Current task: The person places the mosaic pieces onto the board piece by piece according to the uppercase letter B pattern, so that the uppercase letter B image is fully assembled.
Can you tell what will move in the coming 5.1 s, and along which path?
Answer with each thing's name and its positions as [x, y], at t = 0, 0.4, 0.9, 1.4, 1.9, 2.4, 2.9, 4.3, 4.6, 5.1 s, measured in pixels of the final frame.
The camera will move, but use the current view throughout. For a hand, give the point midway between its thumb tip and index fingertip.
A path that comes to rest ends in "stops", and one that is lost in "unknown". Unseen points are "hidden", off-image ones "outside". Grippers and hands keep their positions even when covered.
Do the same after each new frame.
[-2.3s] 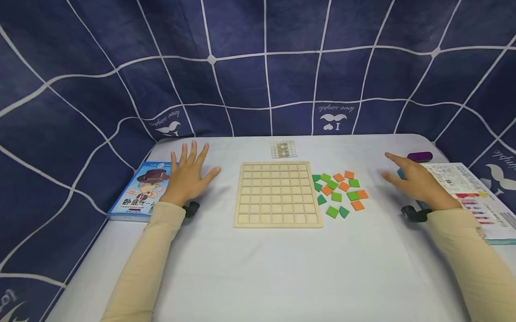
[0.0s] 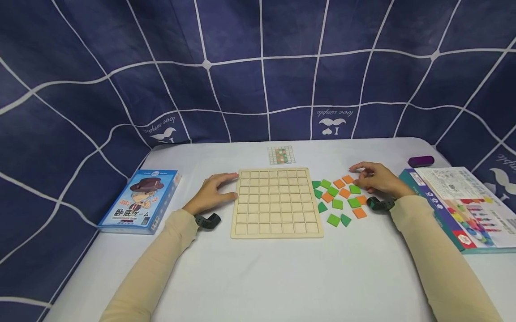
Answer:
orange square tile: [347, 179] [348, 179] [350, 177] [341, 172] [322, 174] [305, 175] [289, 173] [264, 181] stops
right hand: [352, 179] [352, 181] [355, 179] [345, 174] [324, 176] [307, 177] [290, 174] [264, 182] stops

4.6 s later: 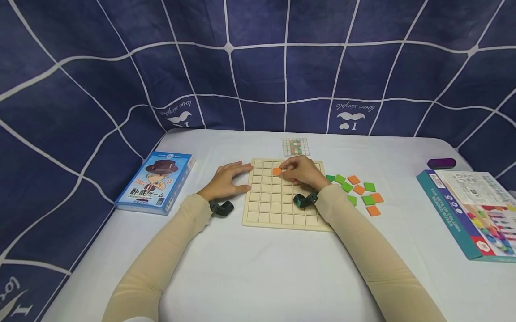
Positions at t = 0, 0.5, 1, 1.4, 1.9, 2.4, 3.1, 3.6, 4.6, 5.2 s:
light green square tile: [339, 179] [339, 179] [339, 179] [339, 179] [339, 179] [339, 179] [341, 174] [341, 174] [327, 170] [312, 166]
right hand: [277, 173] [279, 172] [300, 167] [322, 166] [340, 166] [342, 177] [344, 176] [344, 177] [328, 172] [313, 168]

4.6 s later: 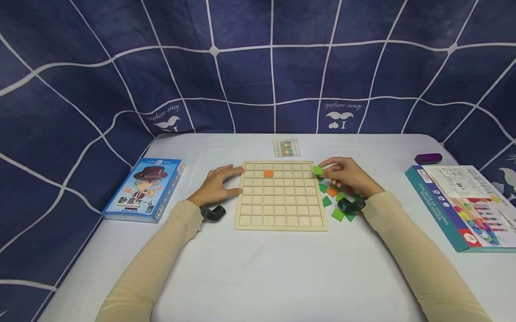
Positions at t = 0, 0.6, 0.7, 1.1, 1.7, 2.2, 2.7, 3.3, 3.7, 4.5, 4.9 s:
light green square tile: [318, 170] [303, 167] [300, 167] [291, 165] [279, 167] [279, 171] stops
right hand: [319, 172] [304, 168] [301, 167] [291, 166] [280, 168] [280, 172] [280, 174] [287, 166] [304, 163] [321, 173] [321, 179]

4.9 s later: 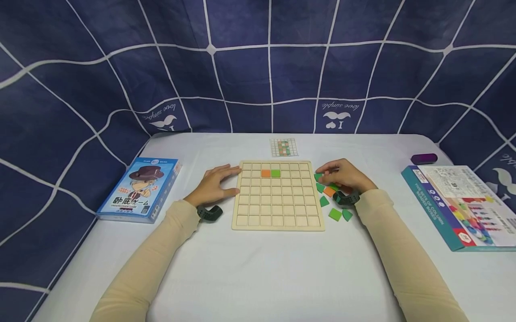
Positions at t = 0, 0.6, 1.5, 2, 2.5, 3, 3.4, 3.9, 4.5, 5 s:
dark green cut-corner tile: [318, 177] [319, 174] [320, 169] [309, 167] [295, 168] [287, 171] stops
right hand: [318, 179] [318, 174] [320, 167] [309, 166] [295, 166] [286, 168] [283, 171] [284, 173] [294, 169] [318, 171]

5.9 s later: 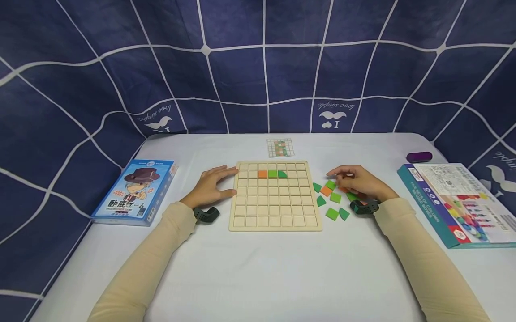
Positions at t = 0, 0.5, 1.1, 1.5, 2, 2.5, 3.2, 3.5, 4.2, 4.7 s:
light green square tile: [331, 185] [331, 185] [329, 182] [328, 179] [317, 174] [298, 176] [274, 174] [268, 173] [264, 180] [263, 181]
right hand: [332, 181] [332, 186] [333, 185] [331, 182] [319, 177] [300, 178] [275, 176] [268, 175] [264, 181] [263, 183]

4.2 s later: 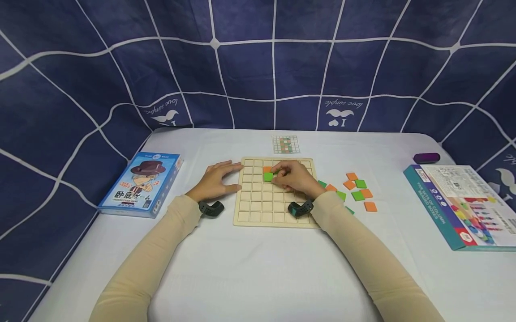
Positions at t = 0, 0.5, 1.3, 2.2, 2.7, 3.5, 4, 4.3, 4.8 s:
orange square tile: [352, 176] [352, 176] [352, 176] [352, 176] [352, 176] [351, 171] [351, 171] [351, 170] [347, 165]
right hand: [269, 178] [268, 179] [274, 170] [339, 149] [357, 160] [355, 170] [355, 171] [354, 172] [350, 167]

